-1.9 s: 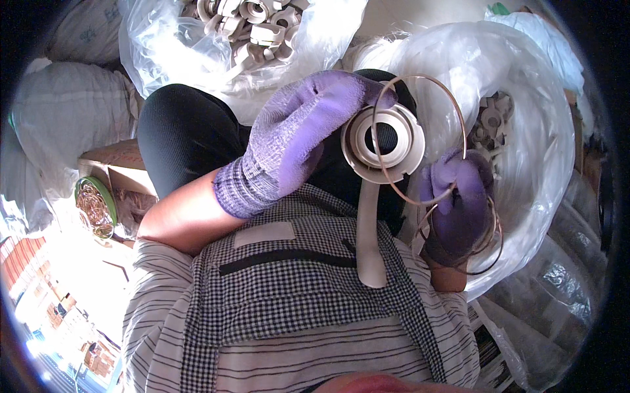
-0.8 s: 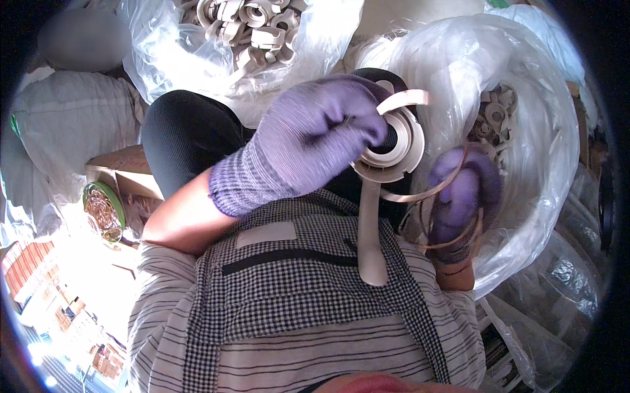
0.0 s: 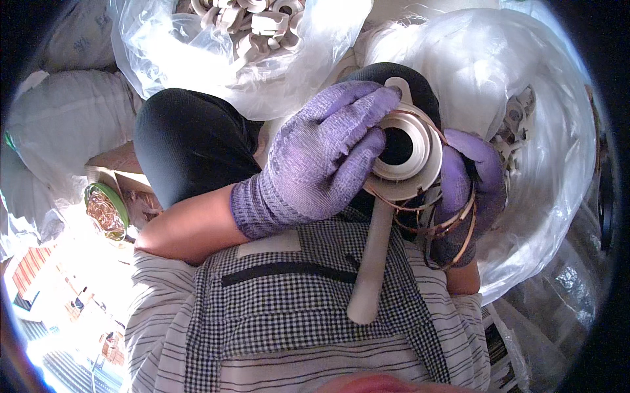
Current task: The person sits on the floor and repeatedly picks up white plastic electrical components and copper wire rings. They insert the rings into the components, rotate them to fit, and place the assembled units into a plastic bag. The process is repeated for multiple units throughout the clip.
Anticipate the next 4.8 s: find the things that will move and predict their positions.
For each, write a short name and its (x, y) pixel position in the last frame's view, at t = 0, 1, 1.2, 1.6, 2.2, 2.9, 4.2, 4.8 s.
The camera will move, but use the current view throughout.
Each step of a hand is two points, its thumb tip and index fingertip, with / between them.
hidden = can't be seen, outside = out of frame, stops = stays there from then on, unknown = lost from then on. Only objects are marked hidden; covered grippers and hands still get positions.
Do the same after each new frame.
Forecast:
white plastic component with handle: (397, 154) (415, 166) (424, 157) (420, 168) (425, 163) (433, 159) (398, 141) (377, 136)
copper ring: (402, 157) (418, 168) (426, 163) (419, 171) (426, 166) (433, 160) (398, 141) (377, 136)
bunch of copper rings: (443, 228) (447, 250) (443, 212) (444, 223) (469, 221) (474, 208) (420, 188) (409, 186)
left hand: (373, 140)/(392, 92) (382, 149)/(417, 108) (403, 142)/(434, 102) (397, 149)/(417, 114) (393, 135)/(429, 108) (394, 138)/(427, 111) (386, 173)/(411, 109) (360, 168)/(397, 93)
right hand: (439, 156)/(447, 136) (424, 203)/(458, 160) (425, 171)/(451, 142) (447, 171)/(460, 148) (457, 160)/(452, 146) (452, 150)/(458, 126) (386, 176)/(425, 97) (373, 172)/(404, 90)

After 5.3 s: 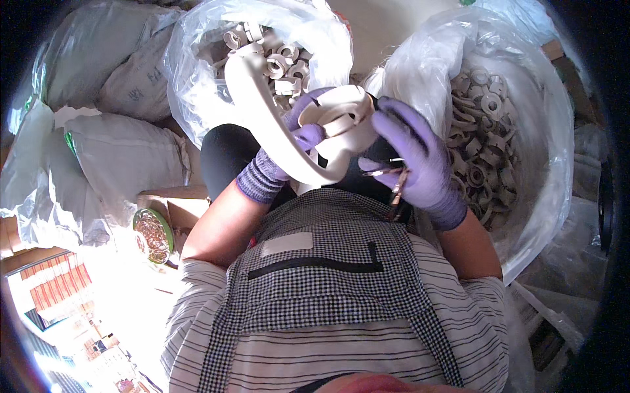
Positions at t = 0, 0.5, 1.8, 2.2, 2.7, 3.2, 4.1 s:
white plastic component with handle: (333, 123) (416, 135) (235, 66) (251, 50) hidden hidden hidden
white plastic component with handle: hidden hidden hidden hidden hidden (463, 126) (376, 129)
copper ring: (337, 122) (413, 119) hidden hidden hidden hidden hidden
bunch of copper rings: (392, 183) (429, 189) (422, 132) (504, 198) (451, 199) (496, 168) (453, 147)
left hand: (321, 129)/(339, 92) (382, 182)/(363, 130) (226, 92)/(227, 83) (232, 58)/(241, 57) (246, 89)/(253, 87) (332, 107)/(321, 75) (363, 159)/(367, 96)
right hand: (369, 162)/(374, 108) (391, 137)/(382, 117) (406, 108)/(411, 85) (490, 179)/(489, 167) (454, 186)/(457, 177) (500, 136)/(507, 129) (420, 93)/(411, 92)

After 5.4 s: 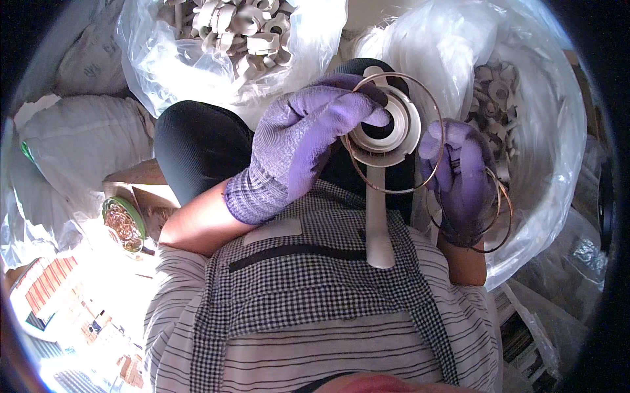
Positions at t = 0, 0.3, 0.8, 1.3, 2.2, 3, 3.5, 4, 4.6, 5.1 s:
copper ring: (394, 133) (395, 130) (401, 131) (401, 138) (390, 126) (387, 131) (391, 133) (389, 135) (380, 130) (377, 128)
bunch of copper rings: (474, 209) (453, 223) (436, 222) (455, 214) (408, 168) (422, 174) (422, 175) (421, 168) (415, 162) (405, 159)
left hand: (348, 106)/(381, 117) (344, 97)/(382, 112) (354, 97)/(384, 112) (370, 131)/(375, 100) (354, 126)/(370, 87) (347, 135)/(362, 93) (356, 142)/(369, 94) (361, 174)/(369, 94) (354, 164)/(359, 87) (371, 164)/(365, 87)
right hand: (448, 132)/(428, 124) (443, 151)/(445, 124) (425, 169)/(436, 156) (436, 147)/(445, 138) (403, 129)/(422, 78) (416, 133)/(414, 92) (407, 187)/(416, 107) (415, 190)/(403, 104) (401, 172)/(392, 97) (392, 176)/(383, 84)

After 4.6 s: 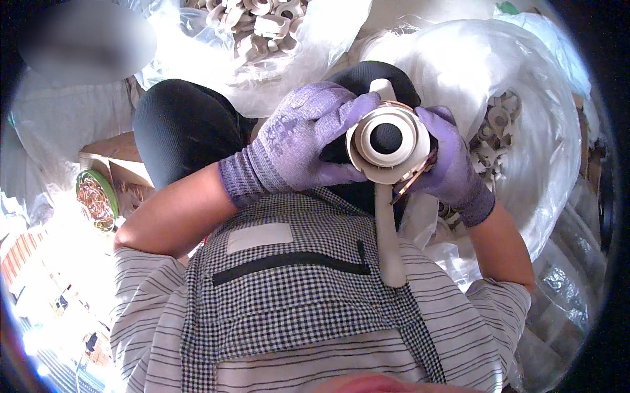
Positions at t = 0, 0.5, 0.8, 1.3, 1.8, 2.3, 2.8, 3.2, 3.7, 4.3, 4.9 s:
white plastic component with handle: (388, 143) (386, 143) (386, 147) (375, 125) (369, 160) (402, 167) (474, 182) (456, 162) (418, 152) (419, 148) (343, 140)
copper ring: (389, 141) (388, 140) (388, 145) (391, 143) (385, 187) (406, 196) (485, 210) (470, 178) (429, 162) (432, 166) hidden
bunch of copper rings: (414, 178) (409, 176) (410, 178) (460, 171) (403, 240) (373, 240) (436, 247) (435, 239) (396, 221) (387, 210) (392, 206)
left hand: (357, 172)/(383, 97) (374, 175)/(387, 97) (378, 182)/(395, 95) (369, 167)/(376, 76) (354, 197)/(374, 122) (392, 264)/(400, 130) (418, 272)/(443, 246) (401, 231)/(421, 186) (380, 200)/(393, 169) (384, 193)/(398, 157) (326, 145)/(332, 101)
right hand: (398, 186)/(404, 110) (393, 191)/(401, 96) (394, 186)/(400, 103) (461, 152)/(469, 137) (394, 210)/(420, 184) (393, 190)/(444, 175) (406, 172)/(441, 144) (431, 151)/(459, 127) (430, 162)/(459, 129) (406, 158)/(467, 145) (376, 162)/(410, 122)

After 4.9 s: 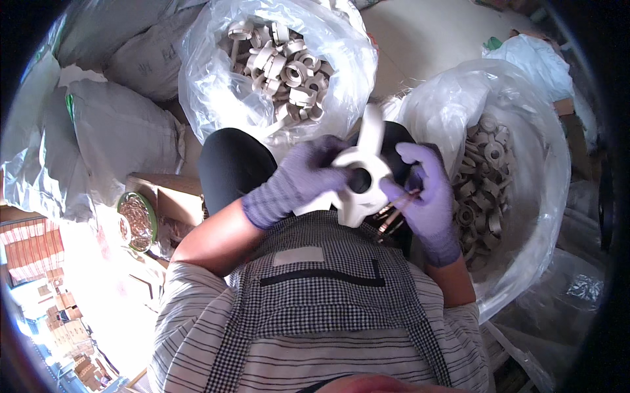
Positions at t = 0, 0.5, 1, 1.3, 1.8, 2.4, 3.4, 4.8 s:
white plastic component with handle: (360, 180) (233, 42) (242, 62) stops
white plastic component with handle: hidden hidden hidden (449, 222) (412, 162) (394, 165) stops
copper ring: hidden hidden hidden hidden hidden (421, 156) (416, 161) (434, 164)
bunch of copper rings: (396, 212) (497, 202) (428, 229) (465, 222) (397, 240) (428, 164) (482, 226) (468, 243)
left hand: (347, 175)/(350, 147) (222, 46)/(230, 53) (274, 97)/(281, 98) (285, 95)/(290, 94) (406, 191)/(399, 119) (395, 172)/(395, 137) (386, 150)/(395, 150) (364, 125)/(399, 145)
right hand: (381, 182)/(399, 150) (497, 201)/(498, 194) (430, 226)/(434, 229) (464, 225)/(467, 220) (392, 238)/(411, 205) (438, 143)/(426, 136) (462, 180)/(464, 176) (452, 185)/(447, 177)

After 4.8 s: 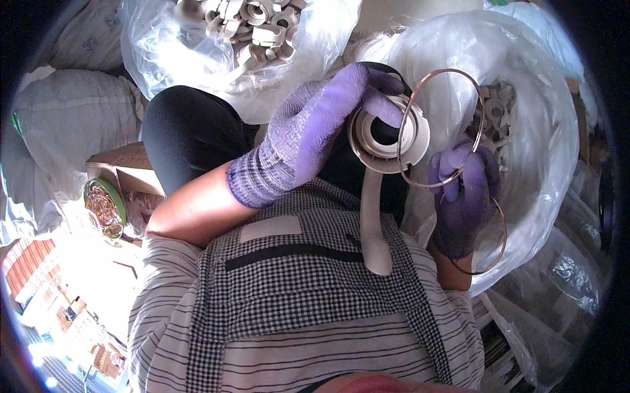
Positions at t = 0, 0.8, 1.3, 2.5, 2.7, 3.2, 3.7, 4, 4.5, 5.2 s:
copper ring: (440, 128) (436, 121) (431, 124) (429, 121) (428, 119) (390, 139) (400, 132) (400, 135) (386, 137) (389, 140)
bunch of copper rings: (472, 236) (469, 240) (477, 238) (478, 221) (476, 216) (407, 177) (382, 185) (387, 185) (389, 176) (411, 183)
left hand: (347, 75)/(398, 105) (366, 105)/(390, 125) (378, 129)/(383, 130) (377, 136)/(384, 132) (377, 137)/(384, 130) (373, 117)/(385, 85) (372, 107)/(381, 90) (363, 114)/(386, 92) (349, 120)/(371, 95) (359, 122)/(375, 99)
right hand: (462, 159)/(455, 147) (457, 159)/(452, 146) (459, 158)/(447, 152) (438, 155)/(442, 142) (436, 154)/(437, 144) (426, 133)/(422, 101) (390, 153)/(437, 106) (401, 152)/(441, 100) (395, 158)/(419, 94) (387, 201)/(418, 109)

